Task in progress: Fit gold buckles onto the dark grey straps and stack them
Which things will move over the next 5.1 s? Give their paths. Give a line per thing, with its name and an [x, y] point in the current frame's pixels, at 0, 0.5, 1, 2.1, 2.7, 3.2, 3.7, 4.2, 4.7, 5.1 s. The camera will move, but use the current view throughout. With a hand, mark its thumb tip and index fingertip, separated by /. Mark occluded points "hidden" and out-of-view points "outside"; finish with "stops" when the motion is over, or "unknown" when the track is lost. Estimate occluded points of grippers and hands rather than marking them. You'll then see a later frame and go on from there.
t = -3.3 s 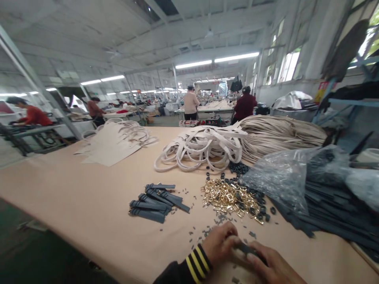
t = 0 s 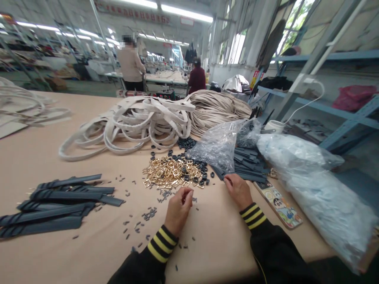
dark grey strap: hidden [209, 175] [198, 206] [218, 230] [213, 239] [217, 231] [217, 232] [216, 227] [216, 226] [220, 214]
left hand: [193, 192]/[194, 194] [193, 191]/[197, 191] [175, 185]/[183, 190] [201, 205]/[200, 213] [193, 195]/[192, 198] [193, 197]/[194, 197] [195, 199]/[196, 196] [195, 200]/[193, 198] [196, 205]/[199, 210] [188, 189]/[193, 185]
right hand: [227, 178]/[224, 178] [216, 186]/[218, 190] [217, 217]/[220, 221] [209, 201]/[211, 208] [199, 215]/[203, 221] [199, 214]/[203, 216] [201, 210]/[201, 218] [199, 211]/[200, 218] [197, 206]/[197, 216] [205, 191]/[205, 196]

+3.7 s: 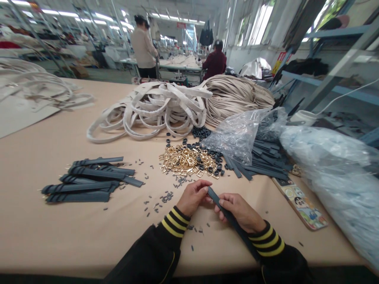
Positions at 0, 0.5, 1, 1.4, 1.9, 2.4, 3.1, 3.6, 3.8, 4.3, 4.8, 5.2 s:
dark grey strap: [233, 222] [232, 218] [233, 217] [236, 206] [240, 208] [226, 207] [220, 203] [217, 201] [215, 202] [216, 198] [222, 193] [223, 184]
left hand: [211, 188]/[211, 185] [211, 190]/[208, 187] [212, 194]/[214, 199] [204, 178]/[209, 175] [211, 171]/[210, 174] [204, 180]/[199, 179] [205, 185]/[210, 178] [204, 181]/[206, 178] [212, 188]/[209, 190] [203, 180]/[203, 188] [201, 176]/[201, 176] [206, 181]/[205, 183]
right hand: [218, 200]/[217, 207] [216, 200]/[215, 207] [214, 195]/[213, 204] [221, 182]/[221, 187] [225, 180]/[223, 184] [211, 183]/[211, 194] [212, 184]/[213, 195] [210, 185]/[212, 196] [212, 185]/[209, 189] [209, 189]/[210, 196] [217, 183]/[216, 186] [214, 185]/[213, 183]

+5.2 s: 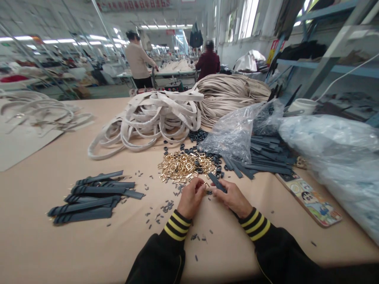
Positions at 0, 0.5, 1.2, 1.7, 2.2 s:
dark grey strap: [223, 188] [220, 190] [210, 192] [207, 190] [207, 186]
gold buckle: [207, 186] [208, 191] [201, 184] [210, 196] [210, 192]
left hand: [205, 186]/[205, 189] [210, 188]/[207, 191] [200, 182]/[200, 181] [212, 191]/[208, 191] [212, 192]/[211, 191]
right hand: [213, 190]/[212, 188] [212, 193]/[213, 199] [212, 193]/[209, 194] [212, 195]/[213, 196] [212, 192]/[213, 193]

